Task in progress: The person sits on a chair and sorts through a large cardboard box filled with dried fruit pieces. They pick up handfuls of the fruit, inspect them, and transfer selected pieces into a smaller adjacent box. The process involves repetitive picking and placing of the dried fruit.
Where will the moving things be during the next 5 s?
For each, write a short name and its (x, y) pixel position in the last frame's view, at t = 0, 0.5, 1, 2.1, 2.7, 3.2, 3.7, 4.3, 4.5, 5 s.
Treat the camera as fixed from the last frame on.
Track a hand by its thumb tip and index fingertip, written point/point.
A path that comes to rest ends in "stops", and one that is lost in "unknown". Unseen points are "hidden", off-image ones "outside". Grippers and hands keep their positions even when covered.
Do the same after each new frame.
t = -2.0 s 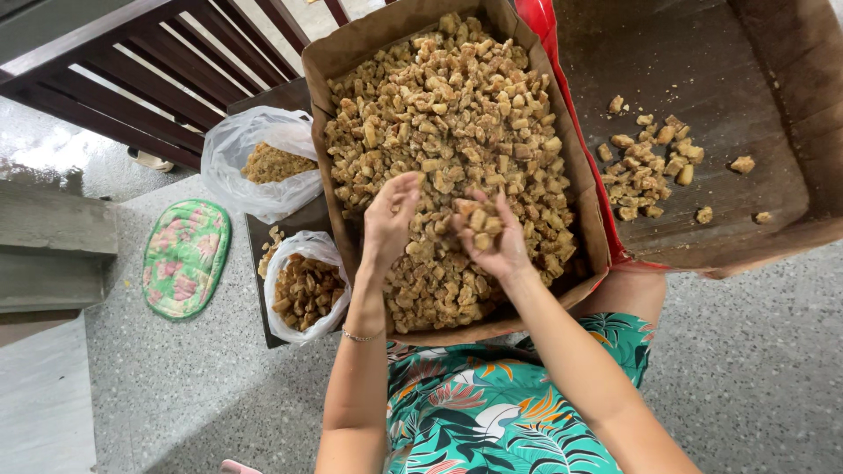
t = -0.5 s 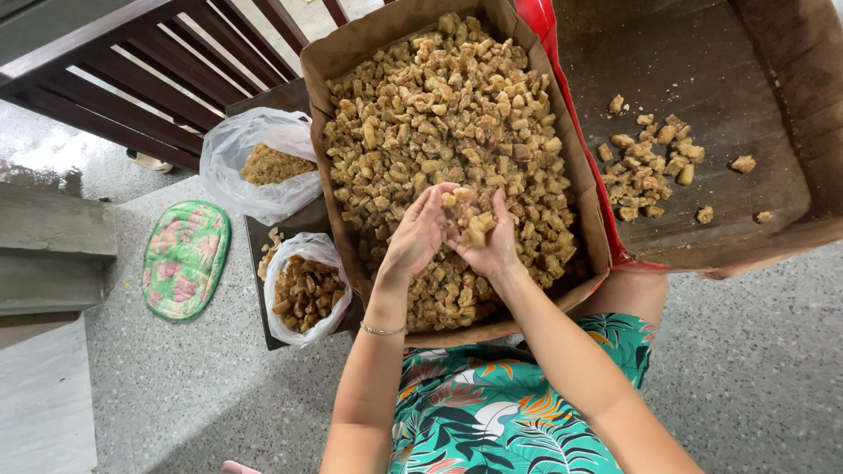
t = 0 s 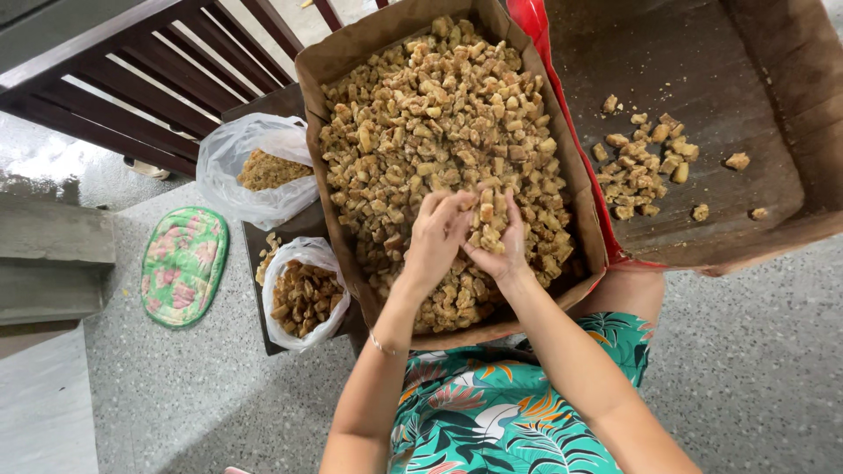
handful of dried fruit pieces: (489, 221) (528, 206) (679, 167) hidden hidden hidden hidden hidden hidden hidden
handful of dried fruit pieces: hidden (467, 221) (463, 221) (457, 228) (540, 237) (525, 241) (473, 234) (482, 230) (480, 234) (506, 235)
left hand: (472, 217)/(473, 199) (467, 234)/(468, 211) (450, 230)/(458, 210) (443, 218)/(461, 219) (447, 217)/(444, 195) (444, 228)/(440, 201) (462, 239)/(470, 204) (440, 223)/(443, 191) (445, 225)/(444, 193) (410, 259)/(398, 224)
right hand: (511, 193)/(478, 188) (566, 183)/(531, 176) (728, 130)/(748, 132) (478, 228)/(468, 218) (552, 199)/(538, 212) (531, 211)/(515, 211) (488, 197)/(463, 203) (506, 201)/(474, 197) (502, 202)/(470, 201) (527, 197)/(509, 211)

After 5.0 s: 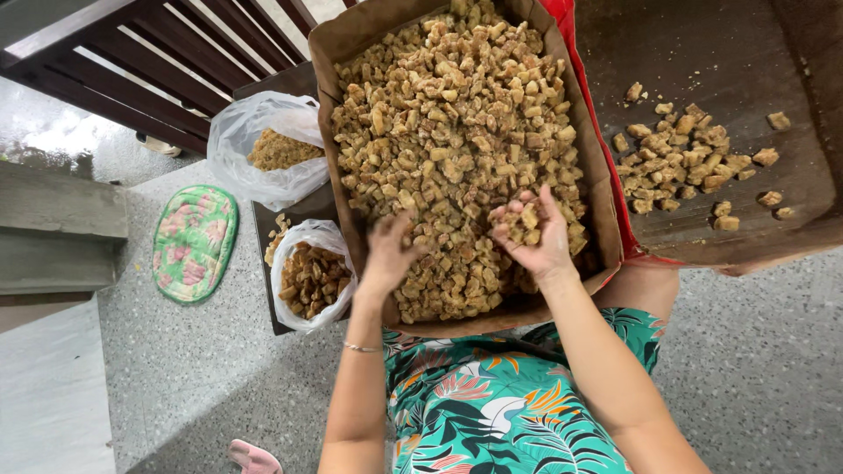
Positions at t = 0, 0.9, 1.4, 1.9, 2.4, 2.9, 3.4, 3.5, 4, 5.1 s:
handful of dried fruit pieces: (523, 224) (525, 224) (498, 227) (497, 227) (502, 225) (505, 225) (559, 212) (614, 191) hidden hidden
left hand: (423, 245)/(411, 209) (428, 192)/(452, 197) (480, 198)/(480, 192) (463, 188)/(477, 191) (480, 207)/(490, 179) (483, 203)/(490, 173) (444, 202)/(445, 184) (444, 212)/(443, 194) (464, 237)/(458, 219) (507, 217)/(511, 205)
right hand: (547, 185)/(527, 199) (552, 187)/(528, 193) (500, 197)/(486, 190) (501, 205)/(487, 196) (522, 185)/(497, 193) (528, 189)/(488, 189) (594, 171)/(569, 181) (660, 155)/(627, 169) (619, 163)/(632, 148) (534, 218)/(517, 201)

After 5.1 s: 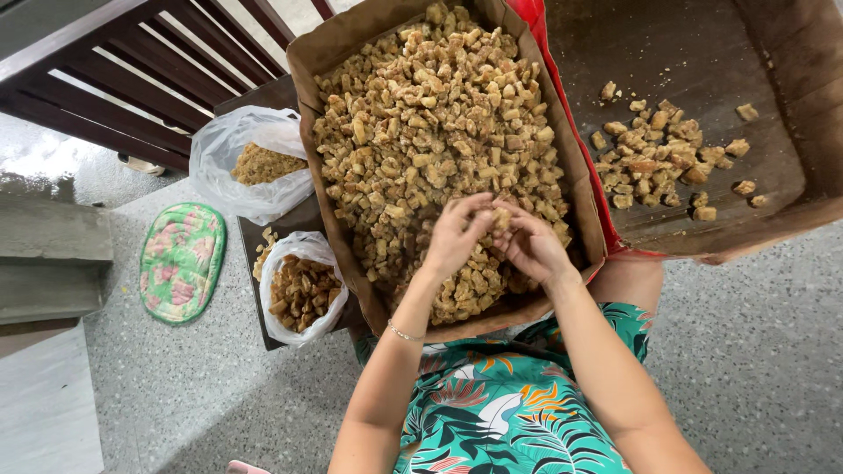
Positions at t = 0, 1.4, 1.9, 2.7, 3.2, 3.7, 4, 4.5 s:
handful of dried fruit pieces: (501, 221) (498, 237) (527, 229) (508, 226) (515, 225) (476, 233) (478, 228) (494, 218)
left hand: (486, 217)/(490, 205) (444, 203)/(454, 199) (448, 218)/(448, 196) (405, 168)/(404, 146) (435, 186)/(438, 175) (459, 212)/(458, 191) (464, 214)/(465, 193) (476, 223)/(484, 189)
right hand: (513, 217)/(496, 201) (515, 210)/(493, 213) (546, 206)/(529, 205) (521, 197)/(504, 199) (534, 194)/(513, 200) (473, 202)/(460, 197) (483, 199)/(471, 200) (513, 189)/(483, 187)

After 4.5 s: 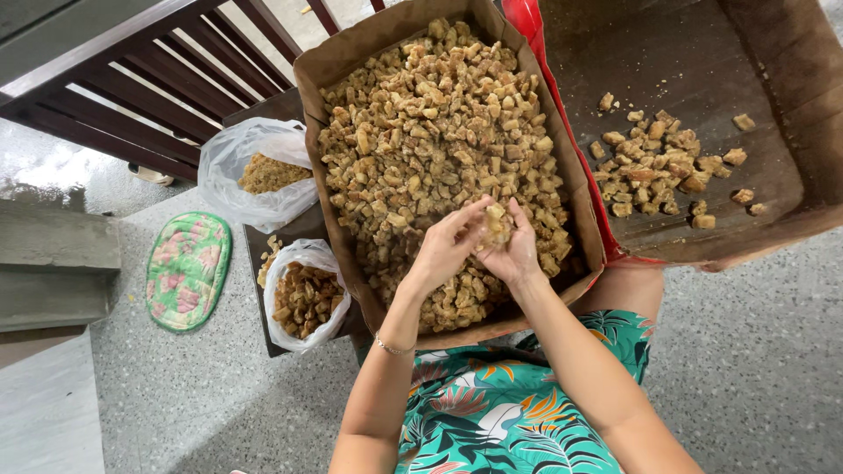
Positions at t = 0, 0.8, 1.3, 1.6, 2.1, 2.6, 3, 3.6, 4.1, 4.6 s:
handful of dried fruit pieces: (495, 226) (663, 183) hidden hidden hidden hidden hidden hidden hidden hidden
handful of dried fruit pieces: hidden hidden hidden hidden (467, 223) (482, 211) (472, 220) (463, 218) (457, 220) (475, 216)
left hand: (477, 231)/(486, 198) (475, 244)/(466, 205) (490, 265)/(474, 233) (478, 251)/(471, 230) (442, 220)/(448, 204) (434, 206)/(453, 196) (441, 203)/(442, 191) (450, 209)/(444, 201) (451, 211)/(447, 197) (436, 209)/(447, 195)
right hand: (514, 199)/(484, 196) (699, 157)/(680, 155) (572, 195)/(574, 186) (527, 216)/(519, 211) (498, 207)/(478, 205) (505, 201)/(486, 203) (491, 205)/(469, 204) (476, 219)/(474, 209) (474, 223)/(465, 211) (491, 211)/(481, 204)

